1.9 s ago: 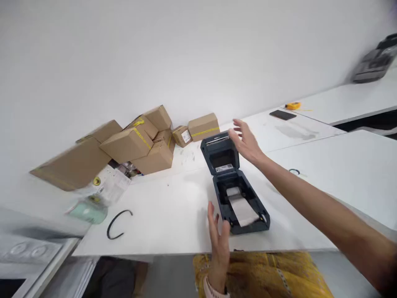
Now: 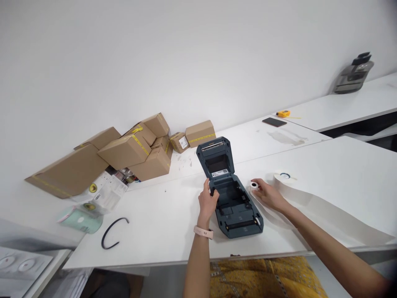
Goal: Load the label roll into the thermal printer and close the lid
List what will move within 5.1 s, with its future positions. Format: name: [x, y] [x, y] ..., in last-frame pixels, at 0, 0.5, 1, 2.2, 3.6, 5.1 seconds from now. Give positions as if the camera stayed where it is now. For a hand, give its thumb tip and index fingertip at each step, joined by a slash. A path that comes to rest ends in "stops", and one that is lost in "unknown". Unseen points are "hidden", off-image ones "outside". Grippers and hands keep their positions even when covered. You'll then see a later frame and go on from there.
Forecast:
dark blue-gray thermal printer with hinged lid: [228, 191] [228, 190] [229, 190] [228, 188] [233, 202] [235, 205]
large white label roll: [283, 180] [285, 180] [271, 175] [226, 195] hidden hidden
left hand: [217, 191]/[209, 179] [217, 191]/[208, 179] [218, 191]/[208, 178] [218, 192]/[216, 185] [220, 209]/[211, 198] [246, 244]/[257, 257]
right hand: [253, 191]/[250, 183] [299, 180]/[287, 170] [264, 190]/[250, 175] [230, 205]/[220, 189] [260, 214]/[248, 210] [261, 224]/[248, 209]

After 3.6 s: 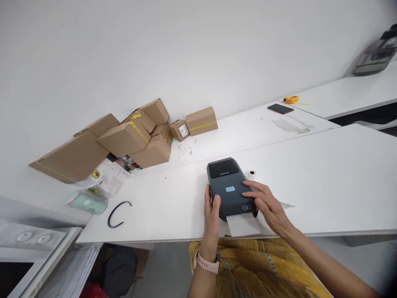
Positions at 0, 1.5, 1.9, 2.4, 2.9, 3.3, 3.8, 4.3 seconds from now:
left hand: [216, 195]/[208, 185] [239, 226]/[249, 237] [247, 225]/[251, 239] [242, 243]/[246, 254] [233, 215]/[208, 195] [233, 214]/[211, 196] [216, 211]/[208, 198] [222, 211]/[211, 198]
right hand: [254, 200]/[243, 196] [255, 209]/[244, 195] [258, 211]/[248, 194] [249, 209]/[239, 197] [237, 206]/[231, 196] [241, 207]/[235, 195] [255, 199]/[252, 179] [252, 202]/[250, 185]

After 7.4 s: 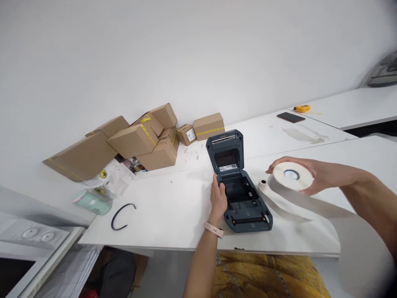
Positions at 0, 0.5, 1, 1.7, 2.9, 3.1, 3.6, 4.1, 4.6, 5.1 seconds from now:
small white label roll with black core: [263, 185] [263, 185] [263, 185] [265, 187] [238, 191] stops
left hand: [222, 181]/[215, 173] [222, 181]/[216, 173] [223, 182]/[219, 173] [225, 185]/[229, 181] stops
right hand: [298, 193]/[271, 171] [293, 188]/[279, 171] [289, 172]/[277, 163] [270, 193]/[263, 187] [238, 193]/[238, 191] [236, 191]/[237, 190] [235, 194]/[233, 191] [251, 227]/[237, 217] [253, 230]/[237, 217] [250, 231]/[237, 221]

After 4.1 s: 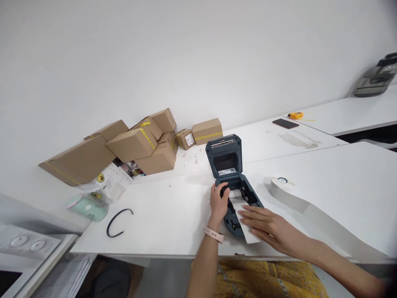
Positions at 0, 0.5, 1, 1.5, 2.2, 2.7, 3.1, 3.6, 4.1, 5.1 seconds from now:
dark blue-gray thermal printer with hinged lid: [234, 187] [234, 188] [233, 187] [234, 187] [237, 187] [243, 194] [243, 202] [243, 202] stops
left hand: [227, 188]/[228, 184] [226, 188]/[228, 184] [226, 188]/[228, 184] [227, 188]/[229, 184] [212, 137]/[210, 134] [233, 215]/[234, 199] [240, 236]/[239, 221] [240, 237]/[240, 224] [239, 237]/[240, 223] [253, 238]/[265, 250]
right hand: [251, 230]/[237, 221] [253, 234]/[237, 221] [250, 235]/[237, 225] [252, 237]/[238, 226] [256, 256]/[243, 232] [260, 258]/[248, 241] [275, 274]/[262, 264] [274, 222]/[264, 211] [255, 199]/[250, 186] [244, 202]/[248, 186]

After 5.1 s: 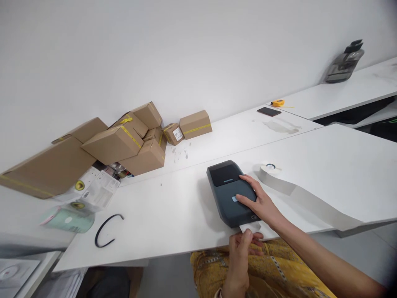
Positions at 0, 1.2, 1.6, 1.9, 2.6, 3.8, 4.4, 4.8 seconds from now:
dark blue-gray thermal printer with hinged lid: [233, 194] [234, 187] [229, 180] stops
small white label roll with black core: [228, 186] [228, 186] [228, 186] [228, 186] [230, 189] [294, 176] hidden hidden
left hand: [248, 228]/[260, 236] [220, 221]/[238, 236] [212, 181]/[202, 175] [220, 179]/[206, 173] [215, 181]/[203, 171] stops
right hand: [237, 193]/[240, 177] [233, 136]/[222, 147] [215, 109]/[213, 127] [223, 116]/[218, 121] [226, 186]/[225, 187] [300, 180]/[290, 168] [278, 176]/[264, 165] [265, 171]/[252, 159]

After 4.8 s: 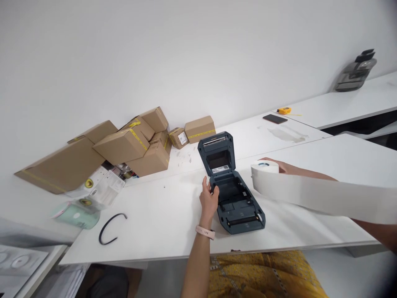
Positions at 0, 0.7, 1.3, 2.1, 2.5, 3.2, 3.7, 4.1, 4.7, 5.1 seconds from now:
dark blue-gray thermal printer with hinged lid: [230, 185] [228, 184] [229, 184] [229, 183] [230, 182] [230, 184] [230, 184] [233, 188] [234, 197] [234, 198]
large white label roll: [265, 175] [227, 190] [227, 191] [230, 191] [231, 191] [232, 193] [233, 191] [233, 191] hidden hidden
left hand: [217, 186]/[206, 177] [216, 186]/[215, 178] [215, 187]/[218, 183] [219, 186]/[217, 179] [221, 194]/[210, 185] [251, 240]/[264, 259] [251, 243]/[263, 261] [250, 246]/[262, 273] [219, 202]/[208, 194] [223, 208]/[211, 197]
right hand: [265, 179]/[254, 166] [237, 198]/[222, 185] [233, 201]/[220, 186] [230, 201]/[217, 187] [229, 190]/[221, 181] [236, 209]/[229, 213] [234, 128]/[231, 120] [232, 146]/[224, 147] [256, 199]/[248, 197] [253, 202]/[250, 188]

